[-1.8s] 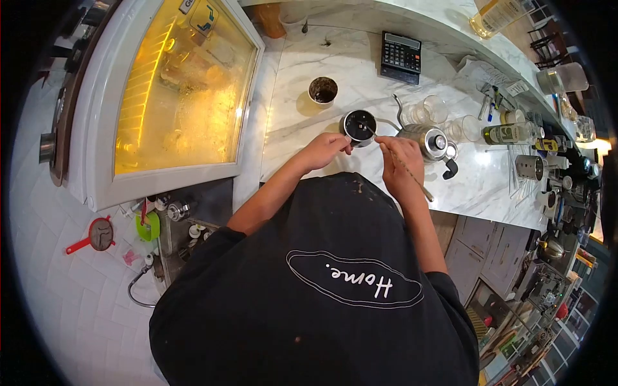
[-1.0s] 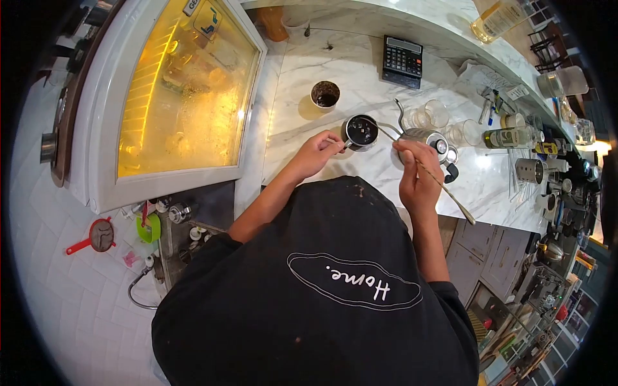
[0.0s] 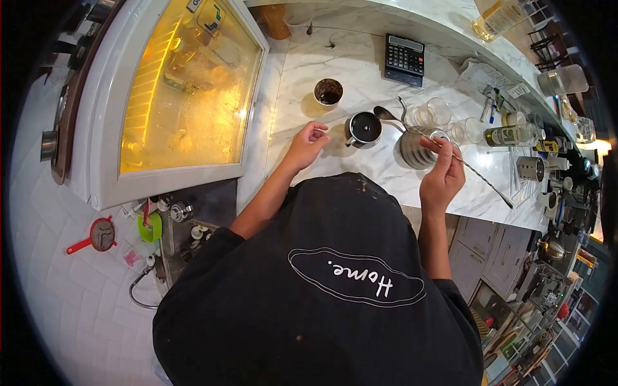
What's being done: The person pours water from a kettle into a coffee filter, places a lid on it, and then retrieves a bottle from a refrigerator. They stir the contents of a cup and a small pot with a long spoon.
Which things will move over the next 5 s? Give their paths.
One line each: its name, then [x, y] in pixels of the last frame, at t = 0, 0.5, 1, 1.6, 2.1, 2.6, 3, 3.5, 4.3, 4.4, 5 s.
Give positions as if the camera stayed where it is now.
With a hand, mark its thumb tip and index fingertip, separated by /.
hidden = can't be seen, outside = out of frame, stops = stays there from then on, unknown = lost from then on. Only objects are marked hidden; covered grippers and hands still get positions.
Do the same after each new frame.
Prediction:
long metal bar spoon: [442, 151] [426, 149] [419, 155] [429, 144] [427, 138] [419, 157] [414, 158] [416, 158] [421, 157] [421, 158] [419, 153]
left hand: [329, 138]/[325, 129] [344, 143]/[342, 137] [346, 146]/[344, 140] [351, 144]/[350, 147] [351, 144]/[350, 146] [351, 144]/[351, 146] [351, 144]/[350, 146] [350, 145]/[351, 146] [346, 144]/[346, 141] [345, 145]/[346, 141] [329, 137]/[325, 127]
right hand: [445, 144]/[431, 138] [421, 142]/[411, 139] [405, 145]/[400, 143] [419, 136]/[410, 135] [416, 131]/[405, 134] [419, 154]/[404, 149] [415, 156]/[400, 150] [423, 157]/[409, 149] [428, 158]/[415, 149] [428, 159]/[414, 151] [430, 154]/[416, 146]

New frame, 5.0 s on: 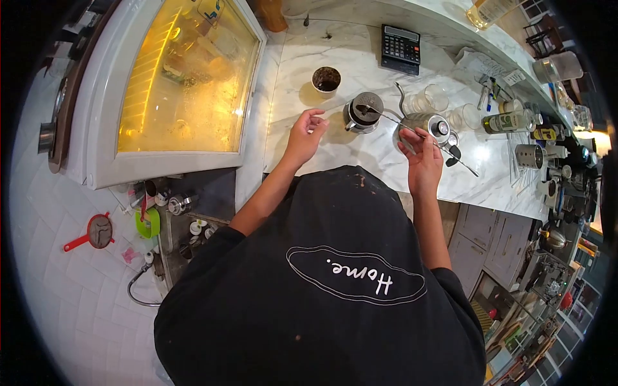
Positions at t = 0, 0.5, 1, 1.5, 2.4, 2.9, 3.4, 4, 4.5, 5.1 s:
long metal bar spoon: [419, 135] [428, 116] [438, 88] [436, 71] [462, 110] [445, 85] [412, 78] [394, 64] [395, 70] [402, 78]
round metal filter press disc: [367, 107] [373, 87] [384, 62] [386, 48] [416, 78] [397, 67] [374, 62] [368, 65] [367, 65] [373, 60]
clear plastic lid: hidden hidden [351, 35] [353, 31] [368, 69] [363, 68] stops
left hand: [328, 123]/[323, 113] [318, 98]/[304, 81] [323, 50]/[318, 39] [342, 44]/[346, 31] [362, 80]/[370, 70] [328, 71]/[322, 55] [310, 106]/[303, 91] stops
right hand: [430, 136]/[415, 129] [446, 120]/[429, 112] [459, 94]/[442, 86] [456, 77]/[440, 69] [477, 116]/[463, 107] [452, 83]/[437, 79] [410, 71]/[399, 69] [388, 59]/[384, 61] [390, 64]/[386, 65] [395, 70]/[391, 68]

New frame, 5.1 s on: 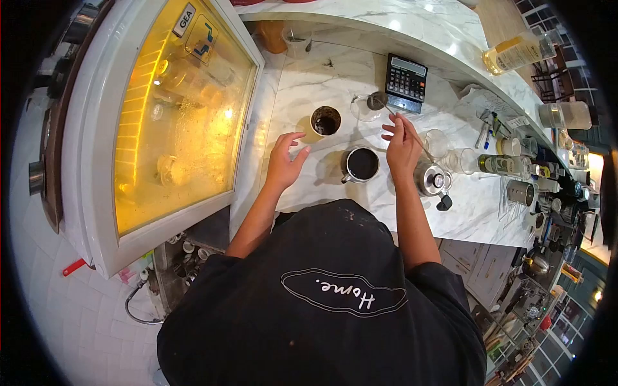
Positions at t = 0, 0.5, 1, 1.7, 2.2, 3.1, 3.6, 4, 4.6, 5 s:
long metal bar spoon: [406, 128] [407, 126] [408, 122] [410, 123] [435, 141] [396, 201] [388, 219] [386, 222] stops
round metal filter press disc: [377, 101] [374, 105] [371, 102] [365, 100] stops
right hand: [400, 120]/[395, 115] [404, 119]/[398, 114] [404, 117]/[396, 113] [410, 118]/[400, 116] [444, 141]/[432, 134] [391, 197]/[387, 189] [380, 210]/[380, 203] [377, 214]/[377, 206] stops

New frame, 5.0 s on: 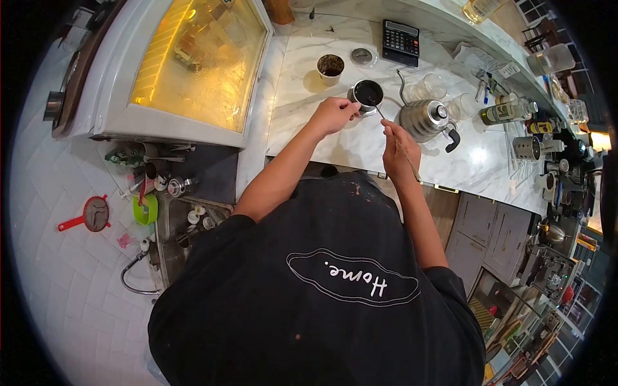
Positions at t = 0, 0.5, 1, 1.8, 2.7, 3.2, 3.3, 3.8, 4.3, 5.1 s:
long metal bar spoon: [395, 137] [399, 131] [406, 124] [414, 121] [409, 120] [407, 122] stops
right hand: [386, 128]/[385, 123] [390, 125]/[388, 121] [399, 120]/[395, 115] [405, 118]/[403, 113] [398, 114]/[397, 111] [397, 119]/[397, 115] [398, 119]/[397, 115] stops

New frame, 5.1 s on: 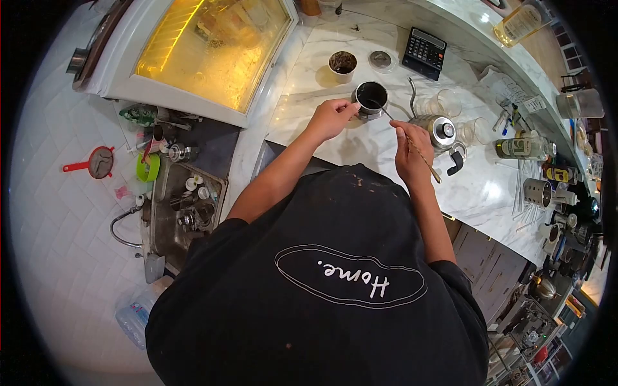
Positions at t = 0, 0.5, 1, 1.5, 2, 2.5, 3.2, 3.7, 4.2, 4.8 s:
long metal bar spoon: [405, 135] [406, 133] [405, 135] [405, 136] [406, 135] [409, 131] [411, 127] [412, 122] [413, 116] [411, 121]
right hand: [397, 129]/[395, 123] [398, 128]/[396, 122] [397, 129]/[395, 123] [396, 131]/[396, 125] [397, 129]/[397, 123] [402, 124]/[399, 120] [403, 119]/[399, 116] [406, 113]/[400, 112] [403, 108]/[401, 107] [402, 114]/[399, 112]

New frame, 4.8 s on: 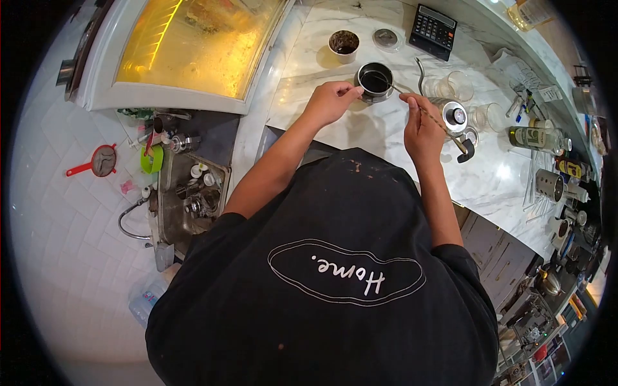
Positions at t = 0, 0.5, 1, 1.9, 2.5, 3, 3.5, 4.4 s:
long metal bar spoon: [418, 107] [421, 109] [450, 106] [417, 71] [405, 71] [403, 71] [399, 68] [399, 81]
round metal filter press disc: [385, 38] [385, 38] [385, 38] [385, 38] [385, 38] [383, 32] [371, 31] [364, 46]
left hand: [361, 91]/[355, 99] [361, 90]/[356, 98] [361, 89]/[359, 97] [353, 90]/[350, 98] [351, 88]/[346, 94] [351, 87]/[345, 94] [344, 89]/[339, 96] [338, 87]/[339, 90]
right hand: [408, 99]/[405, 97] [410, 99]/[407, 96] [458, 102]/[441, 96] [427, 72]/[417, 70] [413, 74]/[404, 68] [411, 76]/[402, 67] [413, 78]/[401, 68] [410, 82]/[399, 76]

